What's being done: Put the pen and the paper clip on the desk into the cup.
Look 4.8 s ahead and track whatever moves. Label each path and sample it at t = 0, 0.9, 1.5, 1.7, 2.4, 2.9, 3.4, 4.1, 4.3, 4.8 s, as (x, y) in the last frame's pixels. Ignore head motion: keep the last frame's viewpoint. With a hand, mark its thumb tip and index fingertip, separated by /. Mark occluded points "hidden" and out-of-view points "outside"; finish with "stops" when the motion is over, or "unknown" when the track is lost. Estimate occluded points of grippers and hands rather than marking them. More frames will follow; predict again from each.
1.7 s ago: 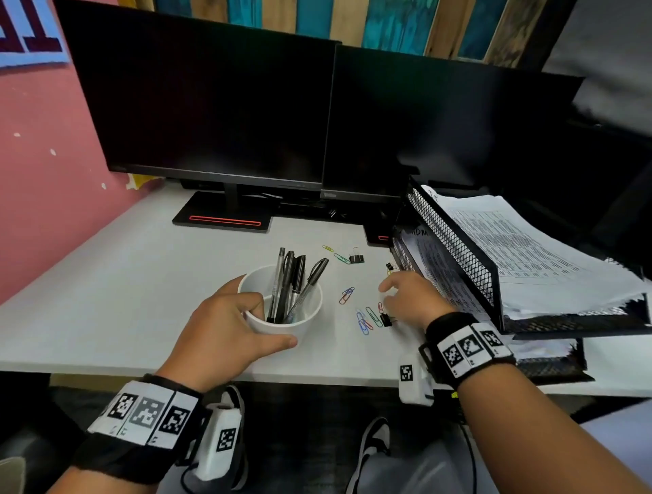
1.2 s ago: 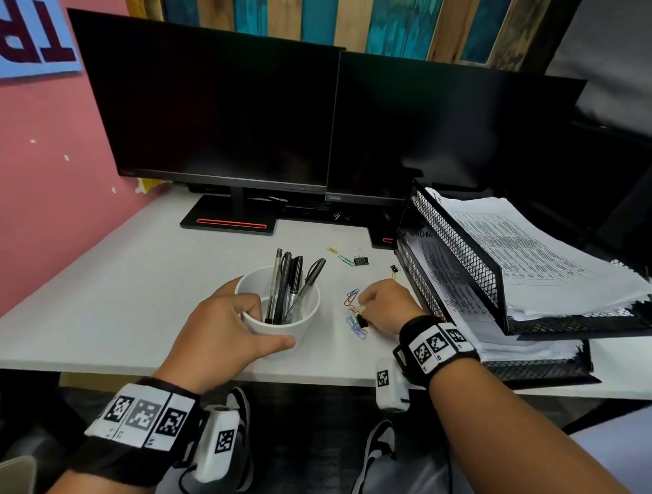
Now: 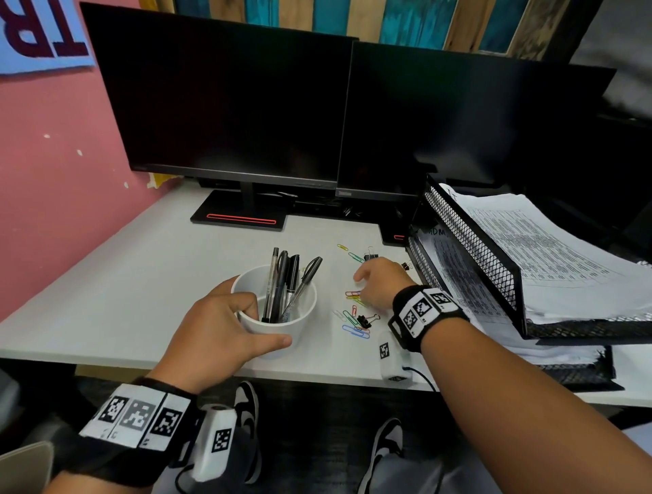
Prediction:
linked red and blue paper clips: (352, 293) (353, 294) (358, 295) (358, 293) (360, 285) (357, 286) (319, 233) hidden hidden hidden
red paper clip: (354, 311) (354, 311) (354, 311) (354, 311) (354, 311) (354, 311) (354, 311) (354, 311) (355, 310) (349, 293)
left hand: (288, 346)/(245, 337) (285, 346)/(243, 337) (279, 345)/(235, 338) (277, 342)/(234, 337) (277, 343)/(230, 337) (278, 347)/(235, 339) (295, 346)/(257, 336) (287, 343)/(246, 335) (287, 345)/(244, 337) (279, 345)/(234, 340)
right hand: (369, 291)/(356, 282) (368, 294)/(357, 288) (356, 275)/(361, 282) (352, 291)/(366, 285) (364, 290)/(378, 280) (361, 288)/(368, 288) (320, 232)/(325, 238) (355, 293)/(354, 292) (350, 301)/(359, 295) (355, 288)/(351, 293)

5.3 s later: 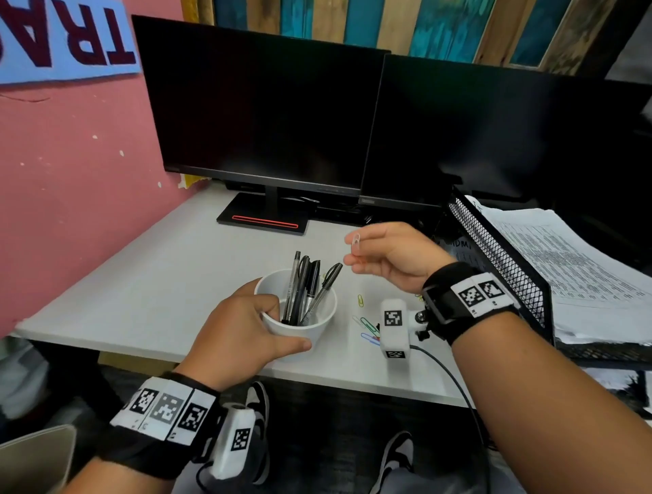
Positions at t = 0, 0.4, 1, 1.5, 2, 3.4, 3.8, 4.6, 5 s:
green paper clip: (369, 326) (369, 326) (368, 326) (364, 313) (370, 307) (373, 264) hidden hidden hidden
blue paper clip: (370, 338) (370, 338) (370, 338) (370, 338) (370, 338) (370, 338) (368, 337) (364, 334) (361, 267)
left hand: (308, 348)/(265, 339) (315, 345)/(290, 332) (306, 346)/(265, 338) (301, 346)/(261, 337) (302, 346)/(261, 337) (303, 353)/(270, 343) (323, 354)/(294, 343) (310, 349)/(266, 340) (310, 349)/(268, 338)
right hand: (352, 251)/(347, 243) (316, 257)/(306, 241) (376, 324)/(371, 313) (373, 316)/(365, 302) (376, 311)/(365, 293) (360, 248)/(349, 251) (319, 274)/(306, 269) (384, 337)/(370, 334) (363, 283)/(362, 281)

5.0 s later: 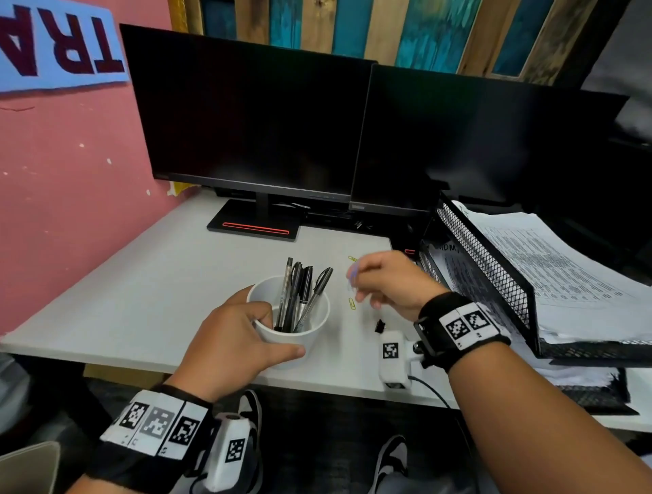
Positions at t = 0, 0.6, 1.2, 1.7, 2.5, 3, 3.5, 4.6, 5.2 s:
white cup with pens: (288, 313) (294, 309) (266, 307) (249, 306) (249, 303) (253, 304) (262, 306) (327, 315) (309, 318)
yellow paper clip: (351, 304) (351, 304) (351, 304) (351, 304) (312, 299) (317, 303) hidden hidden hidden
black binder clip: (380, 326) (380, 326) (380, 326) (380, 326) (380, 326) (380, 326) (380, 326) (380, 326) (368, 308)
left hand: (302, 356)/(260, 346) (308, 353)/(269, 344) (283, 349)/(254, 339) (265, 347)/(225, 339) (264, 343)/(227, 335) (268, 344)/(231, 336) (278, 345)/(247, 338) (341, 357)/(301, 346) (321, 359)/(285, 348)
right hand: (355, 288)/(353, 286) (333, 244)/(331, 251) (350, 297)/(349, 298) (340, 289)/(337, 291) (318, 300)/(313, 296) (326, 285)/(330, 287) (315, 318)/(324, 310) (353, 256)/(341, 259) (379, 326)/(370, 326)

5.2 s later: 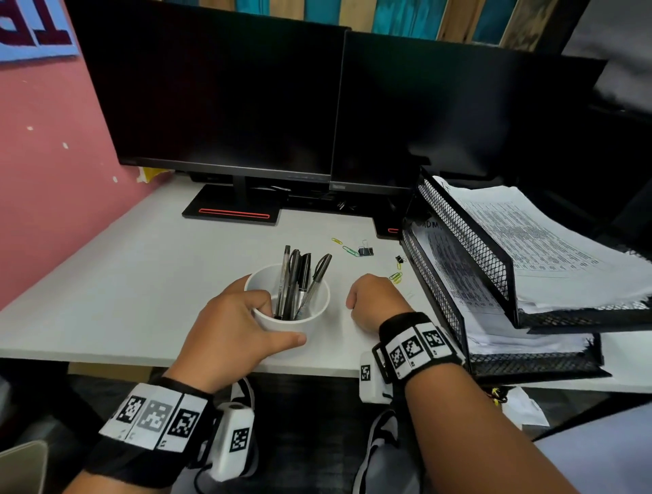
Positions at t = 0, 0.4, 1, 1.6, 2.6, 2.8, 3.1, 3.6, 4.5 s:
white cup with pens: (287, 301) (285, 306) (280, 296) (273, 298) (282, 301) (284, 301) (285, 305) (296, 307) (292, 305)
black binder clip: (349, 288) (338, 276) hidden hidden hidden hidden hidden hidden hidden
green paper clip: (395, 276) hidden hidden (379, 287) (368, 298) (360, 300) (363, 303) (311, 270) hidden
left hand: (302, 343)/(263, 333) (300, 347)/(261, 338) (295, 336)/(255, 328) (289, 339)/(250, 331) (297, 342)/(254, 335) (300, 343)/(257, 336) (301, 346)/(259, 338) (311, 352)/(272, 340) (307, 348)/(262, 340)
right hand: (362, 306)/(354, 307) (337, 264)/(333, 263) (390, 243)/(382, 242) (390, 277)/(389, 282) (372, 290)/(380, 291) (373, 306)/(379, 298) (369, 305)/(380, 308) (321, 269)/(320, 273) (414, 284)/(399, 283)

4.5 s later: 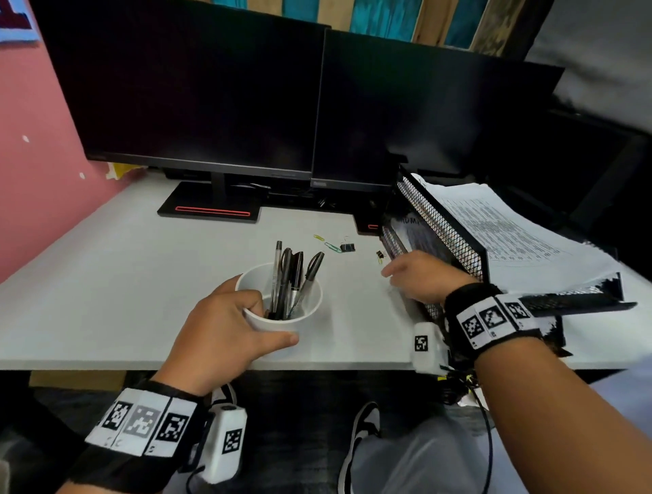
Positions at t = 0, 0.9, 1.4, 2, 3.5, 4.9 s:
white cup with pens: (279, 300) (267, 303) (260, 302) (258, 302) (262, 305) (258, 301)
small black binder clip: (379, 255) (379, 255) (379, 255) (343, 278) (326, 288) (326, 288)
yellow paper clip: (381, 262) hidden hidden (347, 283) (346, 295) (341, 298)
left hand: (295, 342)/(250, 336) (284, 342)/(238, 337) (277, 341)/(233, 337) stops
right hand: (396, 277)/(381, 276) (370, 272)/(371, 271) (371, 286)/(378, 283) (354, 273)/(344, 276) (360, 285)/(363, 294) (346, 299)/(350, 299)

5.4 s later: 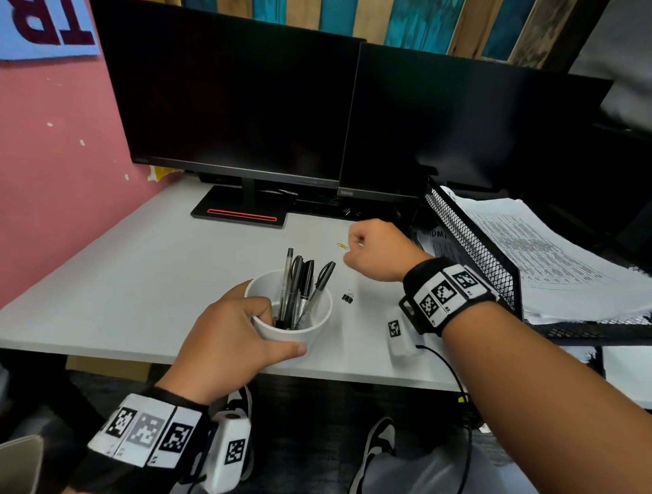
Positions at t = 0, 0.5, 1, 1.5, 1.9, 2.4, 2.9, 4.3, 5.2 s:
white cup with pens: (288, 310) (292, 307) (283, 299) (273, 300) (279, 300) (282, 292) (274, 291) (283, 293) (267, 278)
small black binder clip: (347, 297) (347, 297) (347, 297) (330, 270) (312, 241) hidden hidden hidden hidden
yellow paper clip: (360, 244) (299, 247) hidden hidden hidden hidden hidden hidden hidden
left hand: (303, 353)/(257, 343) (307, 348)/(268, 339) (298, 341)/(259, 332) (291, 341)/(259, 333) (298, 342)/(269, 332) (298, 333)/(252, 326) (289, 332)/(242, 324) (299, 335)/(259, 326) (284, 317)/(241, 311)
right hand: (351, 255)/(361, 256) (298, 262)/(298, 261) (350, 232)/(343, 239) (350, 301)/(348, 299) (319, 247)/(307, 243) (358, 210)/(350, 211) (375, 262)/(371, 261) (357, 211)/(354, 216) (350, 253)/(350, 259)

